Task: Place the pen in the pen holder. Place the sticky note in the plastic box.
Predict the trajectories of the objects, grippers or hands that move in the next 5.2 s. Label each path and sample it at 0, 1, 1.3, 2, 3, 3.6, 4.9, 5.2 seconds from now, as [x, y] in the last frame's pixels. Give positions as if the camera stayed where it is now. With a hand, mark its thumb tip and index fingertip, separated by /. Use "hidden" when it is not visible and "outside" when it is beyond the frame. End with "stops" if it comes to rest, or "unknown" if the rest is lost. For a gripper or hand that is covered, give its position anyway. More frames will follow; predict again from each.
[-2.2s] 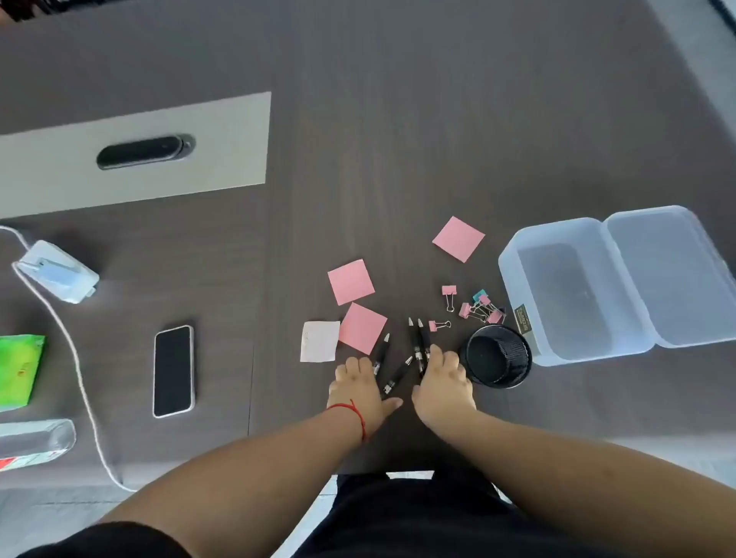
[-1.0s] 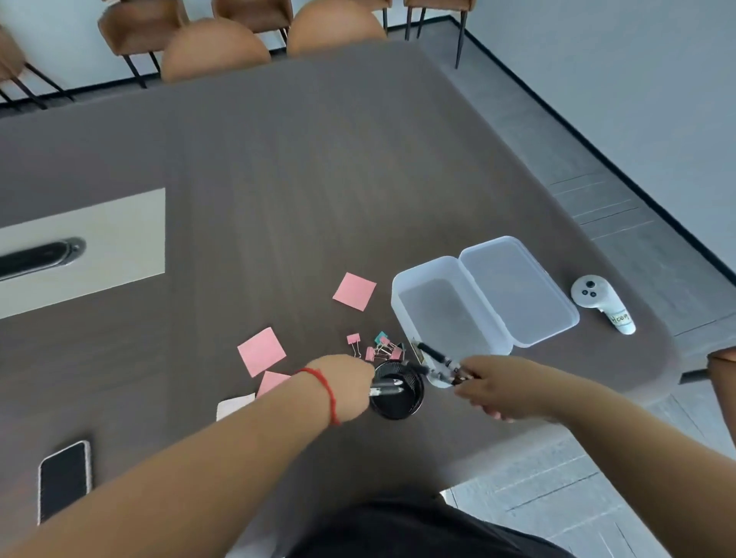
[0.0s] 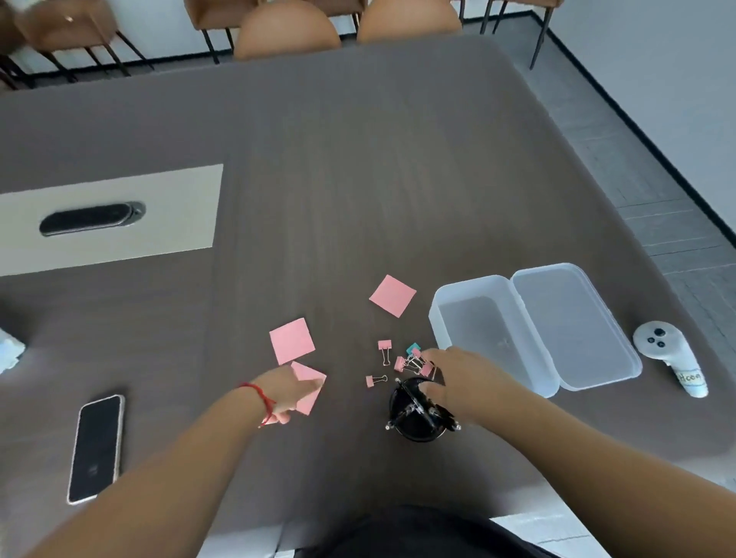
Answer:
pale pink sticky note: hidden [239, 400] [243, 398] [258, 374] [312, 288] [415, 270] hidden [464, 314]
pink sticky note: [306, 387] [298, 406] [291, 412] [264, 356] [323, 293] [408, 288] [479, 306] [458, 328]
pink sticky note: [292, 341] [292, 341] [292, 341] [292, 341] [327, 282] [409, 283] [480, 304] [459, 326]
pink sticky note: [392, 296] [392, 296] [392, 296] [392, 296] [392, 296] [385, 291] [476, 304] [457, 327]
left hand: [319, 384]/[302, 398] [233, 412]/[233, 409] [241, 407]/[233, 404] [262, 369]/[266, 363] [296, 272]/[322, 289] [382, 267]/[379, 282] [472, 297]/[459, 288] [428, 295]/[434, 298]
right hand: [424, 380]/[422, 355] [308, 384]/[324, 373] [297, 416]/[315, 383] [272, 351]/[289, 349] [333, 294]/[341, 296] [417, 286]/[413, 281] [495, 308]/[486, 300] [477, 319]/[469, 324]

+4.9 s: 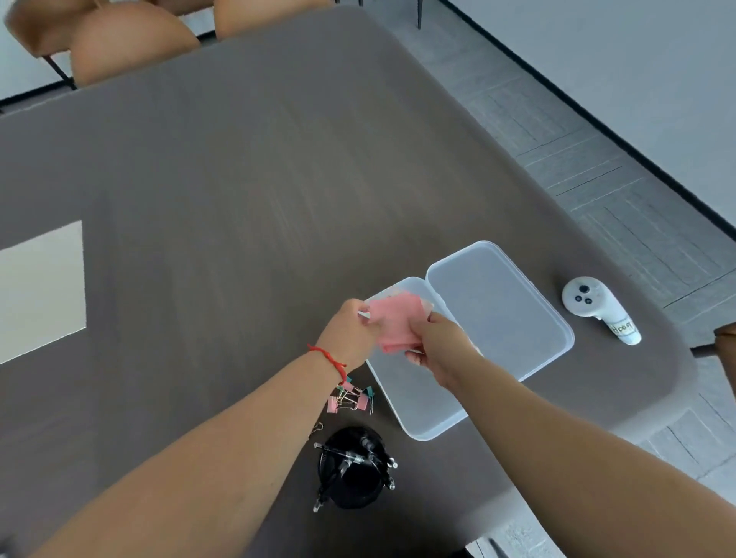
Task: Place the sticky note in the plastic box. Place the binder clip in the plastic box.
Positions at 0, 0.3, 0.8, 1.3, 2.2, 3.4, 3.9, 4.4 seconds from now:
pink sticky note: [397, 322] [389, 345] [389, 337] stops
pink sticky note: [397, 320] [388, 343] stops
pink sticky note: [394, 319] [388, 343] [389, 337] stops
pair of pink binder clips: [306, 405] [306, 405] [306, 405] [311, 411] [312, 426] [307, 422] [272, 402] [420, 351]
bunch of binder clips: [350, 400] [350, 400] [350, 400] [350, 401] [342, 408] [336, 398] [314, 384] [430, 398]
left hand: [384, 317]/[370, 308] [337, 327]/[346, 327] [313, 449]/[328, 385] [316, 429]/[315, 393] [304, 424]/[308, 417] [291, 427]/[298, 422] [270, 402]/[274, 405] [411, 350]/[413, 358]
right hand: [413, 322]/[400, 315] [402, 332]/[398, 337] [349, 373]/[337, 351] [318, 399]/[335, 390] [351, 401]/[343, 395] [348, 390]/[338, 379] [328, 387]/[321, 376] [441, 396]/[442, 397]

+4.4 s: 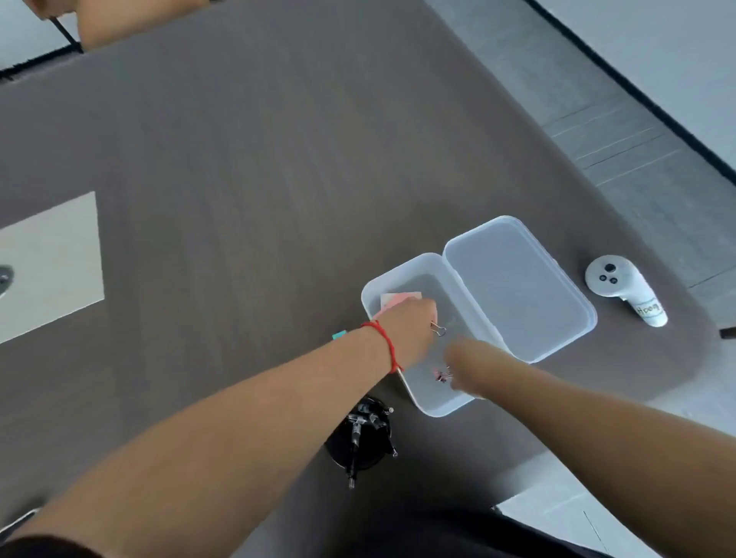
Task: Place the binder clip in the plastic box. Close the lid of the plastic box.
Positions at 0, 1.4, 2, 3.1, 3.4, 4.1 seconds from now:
bunch of binder clips: [444, 376] [436, 354] [461, 364] [461, 364] hidden hidden
teal binder clip: [339, 335] [338, 345] [440, 358] [438, 370] hidden hidden
translucent plastic box lid: [520, 288] [520, 288] [520, 288] [502, 280] [455, 317] [451, 349]
left hand: [427, 328]/[429, 336] [351, 355]/[340, 348] [442, 356]/[438, 346] [391, 312]/[397, 322] [370, 304]/[380, 321] [390, 352]/[399, 336]
right hand: [456, 375]/[456, 376] [445, 358]/[437, 348] [475, 357]/[451, 347] [512, 281]/[511, 262] [411, 359]/[428, 338] [416, 363]/[408, 339]

